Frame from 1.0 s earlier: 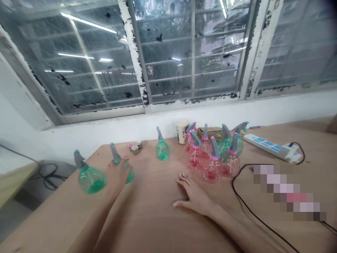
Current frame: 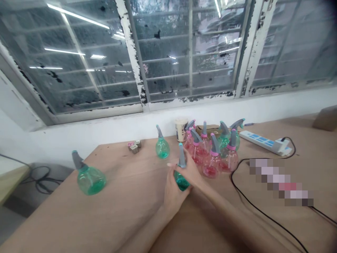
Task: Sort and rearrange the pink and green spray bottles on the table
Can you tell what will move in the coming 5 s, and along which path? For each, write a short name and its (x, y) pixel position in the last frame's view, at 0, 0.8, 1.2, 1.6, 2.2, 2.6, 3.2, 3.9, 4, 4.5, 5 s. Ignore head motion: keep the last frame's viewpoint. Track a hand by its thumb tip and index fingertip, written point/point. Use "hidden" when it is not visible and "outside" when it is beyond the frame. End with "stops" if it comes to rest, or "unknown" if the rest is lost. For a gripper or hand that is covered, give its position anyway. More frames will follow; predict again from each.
left hand: (189, 186)/(176, 166) (192, 188)/(179, 167) (191, 187)/(177, 166) (188, 179)/(175, 163) (161, 168)/(156, 164) stops
right hand: (172, 164)/(180, 148) (177, 158)/(178, 152) (177, 156)/(177, 154) (174, 154)/(175, 148) (175, 155)/(175, 148) (175, 154)/(177, 155) (174, 155)/(175, 149) (175, 155)/(175, 150) (175, 155)/(176, 152) (175, 155)/(175, 149) (174, 156)/(175, 149)

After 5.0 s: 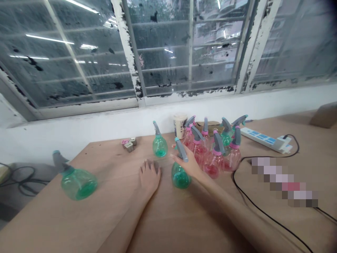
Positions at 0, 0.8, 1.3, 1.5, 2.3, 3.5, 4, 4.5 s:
green spray bottle: (181, 171) (181, 172) (181, 172) (181, 172) (181, 172) (170, 159) (168, 159) (158, 156)
green spray bottle: (77, 181) (77, 181) (77, 181) (77, 181) (77, 181) (74, 185) (114, 182) (146, 187)
left hand: (159, 168)/(153, 162) (159, 168)/(153, 162) (159, 168)/(153, 162) (158, 168)/(153, 162) (159, 167)/(153, 162) (84, 181)/(50, 185) (123, 178)/(112, 171) (153, 188)/(144, 174)
right hand: (172, 155)/(173, 147) (173, 155)/(174, 151) (173, 155)/(174, 149) (173, 156)/(174, 149) (173, 156)/(173, 149) (166, 141)/(174, 136) (162, 152)/(176, 144) unknown

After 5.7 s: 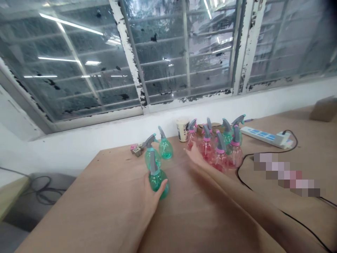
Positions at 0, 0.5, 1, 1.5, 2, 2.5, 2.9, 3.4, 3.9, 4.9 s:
green spray bottle: (157, 180) (157, 180) (158, 181) (159, 185) (163, 183) (164, 182) (166, 183) stops
pink spray bottle: (192, 138) (193, 137) (189, 143) (192, 165) stops
left hand: (164, 179)/(153, 171) (164, 181)/(153, 172) (164, 181)/(153, 171) (164, 173)/(153, 160) (163, 165)/(162, 163) (168, 160)/(161, 147) (168, 159)/(167, 154) (167, 156)/(165, 161) (169, 157)/(168, 154) (168, 156)/(167, 161)
right hand: (186, 149)/(190, 142) (187, 136)/(198, 129) (186, 140)/(189, 137) (187, 164)/(190, 155) (204, 197)/(206, 188) (175, 220)/(178, 216) (177, 210)/(180, 209) (179, 202)/(182, 202) (178, 205)/(180, 201) (178, 205)/(176, 190)

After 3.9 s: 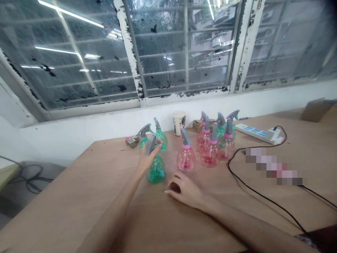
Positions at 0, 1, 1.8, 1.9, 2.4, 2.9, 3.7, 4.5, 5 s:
right hand: (167, 191)/(169, 188) (167, 191)/(167, 178) (167, 191)/(167, 181) (167, 191)/(168, 182) stops

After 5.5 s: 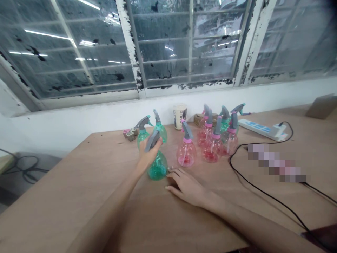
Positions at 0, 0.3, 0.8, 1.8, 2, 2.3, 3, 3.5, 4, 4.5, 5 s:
green spray bottle: (157, 163) (157, 163) (170, 143) (178, 136) stops
pink spray bottle: (186, 150) (186, 150) (186, 150) (187, 150) (184, 151) (167, 157) (157, 168) (158, 167) stops
left hand: (162, 138)/(161, 143) (162, 138)/(162, 139) (175, 123)/(172, 121) (199, 138)/(181, 124) (189, 140)/(185, 130) (170, 140)/(166, 139) (161, 145)/(162, 135) (164, 141)/(162, 144) (165, 140)/(164, 138) (166, 142)/(164, 136) (165, 142)/(162, 145)
right hand: (168, 188)/(167, 178) (168, 189)/(167, 179) (167, 188)/(168, 180) (167, 187)/(167, 174) (168, 187)/(167, 175) (167, 191)/(167, 184) (164, 191)/(167, 171) (167, 187)/(169, 172) stops

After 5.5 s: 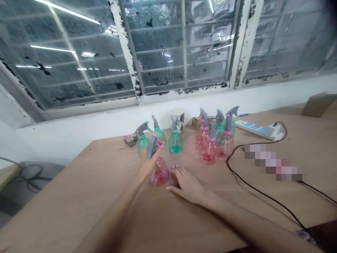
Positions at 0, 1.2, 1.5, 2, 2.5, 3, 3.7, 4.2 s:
right hand: (168, 188)/(170, 172) (167, 191)/(169, 169) (169, 187)/(170, 169) (173, 184)/(173, 165) unknown

